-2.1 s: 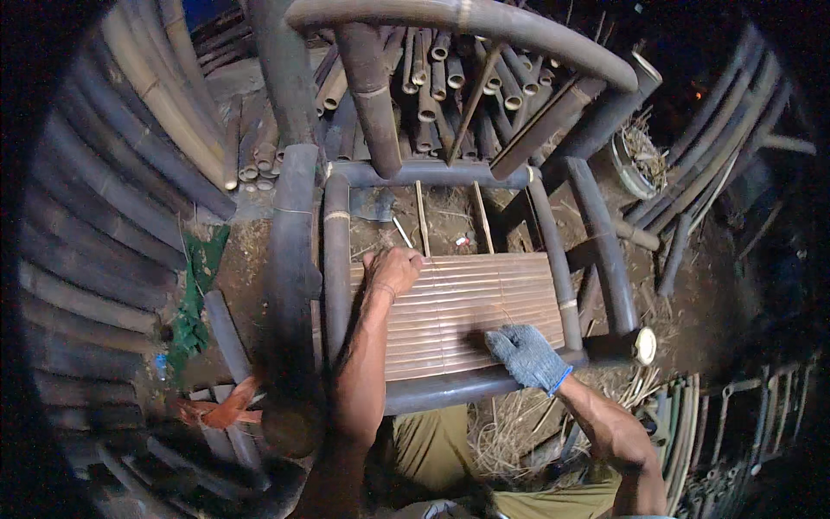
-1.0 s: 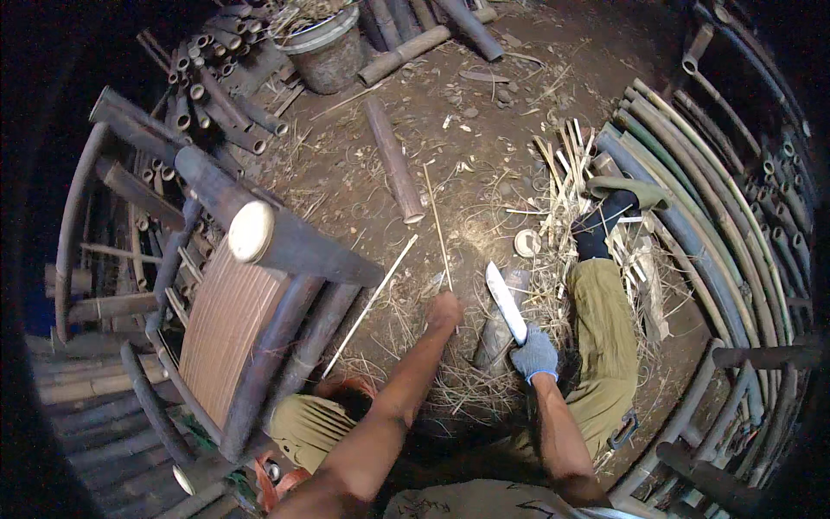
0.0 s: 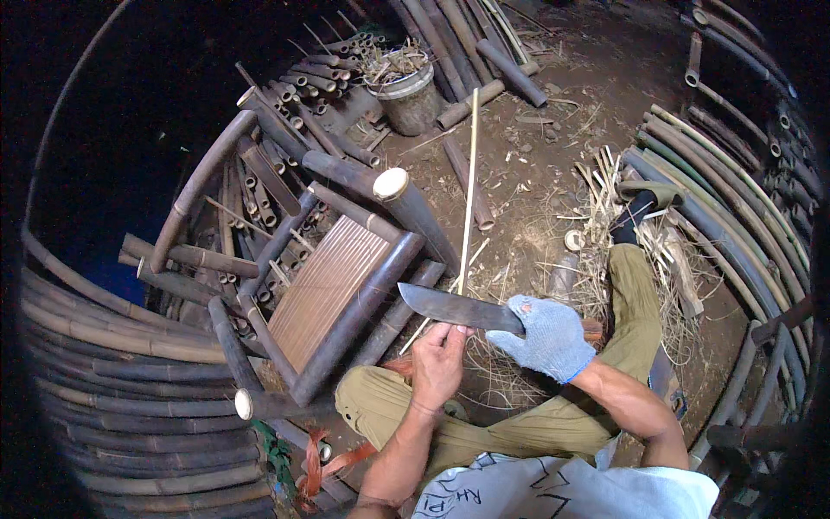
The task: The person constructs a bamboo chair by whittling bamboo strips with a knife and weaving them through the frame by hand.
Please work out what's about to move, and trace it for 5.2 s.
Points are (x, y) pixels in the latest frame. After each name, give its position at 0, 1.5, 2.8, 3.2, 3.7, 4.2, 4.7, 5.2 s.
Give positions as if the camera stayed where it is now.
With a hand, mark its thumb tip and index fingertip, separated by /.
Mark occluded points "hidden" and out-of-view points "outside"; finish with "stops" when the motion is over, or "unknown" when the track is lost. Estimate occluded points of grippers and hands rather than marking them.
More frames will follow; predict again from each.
large knife with wooden handle: (477, 313) (492, 253) (507, 226) (453, 309) (501, 241) (482, 291) (501, 217) (458, 318)
thin flat bamboo strip: (468, 214) (487, 267) (477, 331) (447, 284) (483, 317) (301, 357) (452, 354) (440, 342)
left hand: (461, 323)/(467, 322) (472, 361)/(472, 336) (436, 427)/(450, 407) (438, 362)/(449, 346) (461, 419)/(467, 396) (420, 326)/(420, 314) (444, 384)/(456, 371) (441, 384)/(440, 363)
right hand: (491, 338)/(515, 318) (506, 289)/(527, 289) (525, 255)/(545, 257) (478, 334)/(503, 320) (519, 263)/(540, 260) (474, 323)/(480, 337) (509, 251)/(522, 256) (478, 330)/(503, 320)

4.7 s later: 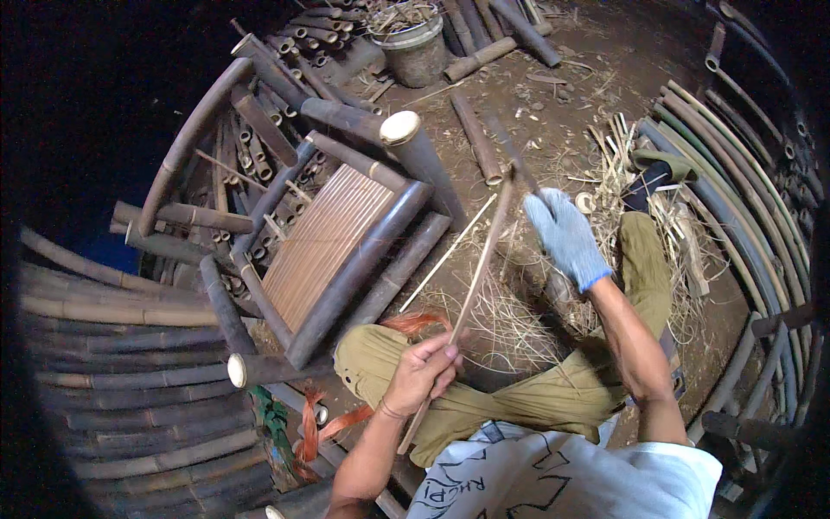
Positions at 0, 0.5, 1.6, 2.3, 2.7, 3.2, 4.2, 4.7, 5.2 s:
large knife with wooden handle: (520, 169) (470, 276) (534, 155) (569, 152) (459, 295) (569, 175) (579, 237) (574, 255) (585, 271)
thin flat bamboo strip: (464, 315) (452, 301) (438, 312) (464, 344) (469, 291) (469, 320) (324, 256) (288, 239) (300, 194)
left hand: (452, 348)/(464, 333) (449, 348)/(448, 324) (423, 374)/(438, 352) (423, 402)/(442, 376) (455, 340)/(465, 318) (444, 386)/(444, 360) (309, 251)/(331, 235) (268, 216)/(277, 207) (287, 198)/(290, 212)
right hand: (527, 205)/(538, 212) (490, 289)/(515, 280) (546, 200)/(563, 212) (565, 198)/(580, 205) (488, 307)/(515, 287) (560, 208)/(543, 206) (561, 252)/(566, 249) (580, 283)/(595, 258) (373, 94)/(372, 73)

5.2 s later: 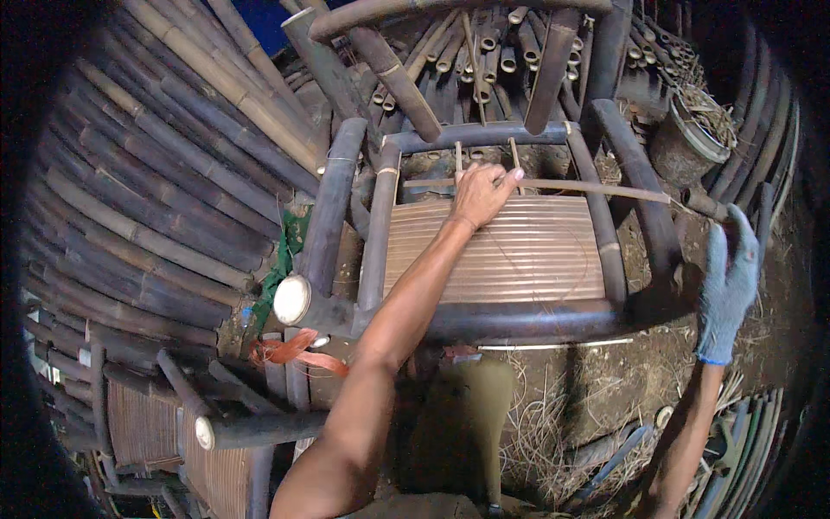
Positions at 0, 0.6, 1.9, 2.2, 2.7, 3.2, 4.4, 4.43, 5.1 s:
thin flat bamboo strip: (534, 184) (573, 197) (480, 159) (491, 164) (487, 170) (491, 182) (495, 200) stops
left hand: (520, 174)/(503, 183) (522, 190)/(503, 196) (478, 158)/(474, 147) (511, 158)/(535, 138) (516, 168)/(532, 155) (558, 160)/(543, 164) (546, 224)/(522, 198) (546, 224)/(520, 199) (502, 223)/(461, 190)
right hand: (716, 237)/(730, 215) (681, 221)/(676, 225) (692, 224)/(688, 238) (688, 220)/(683, 237) (685, 218)/(680, 233) (688, 220)/(682, 236) (607, 212)/(604, 199) (604, 220)/(605, 212) (642, 111)/(646, 103)

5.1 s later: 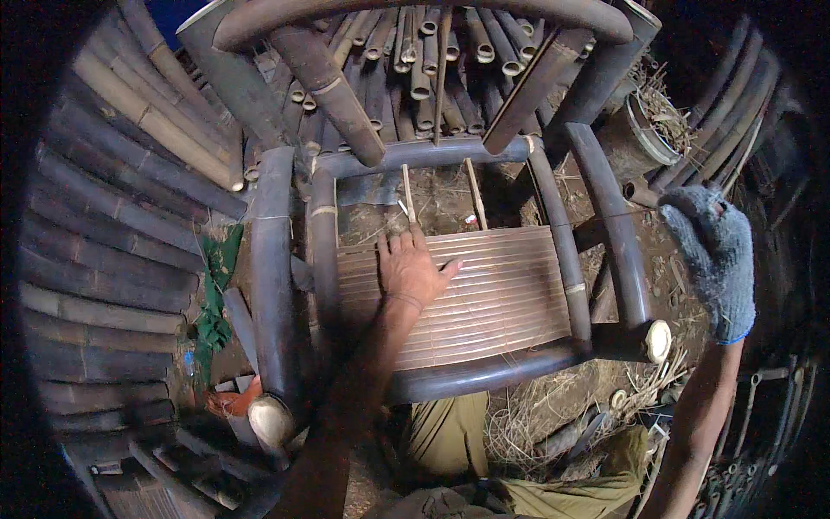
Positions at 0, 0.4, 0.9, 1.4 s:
thin flat bamboo strip: (441, 239) (441, 239) (445, 236) (420, 241)
left hand: (456, 262)/(406, 223) (412, 263)/(367, 235) (466, 233)/(454, 239) (471, 231)/(465, 238)
right hand: (668, 217)/(671, 202) (678, 225)/(681, 214) (615, 353)/(624, 346) (517, 218)/(522, 221)

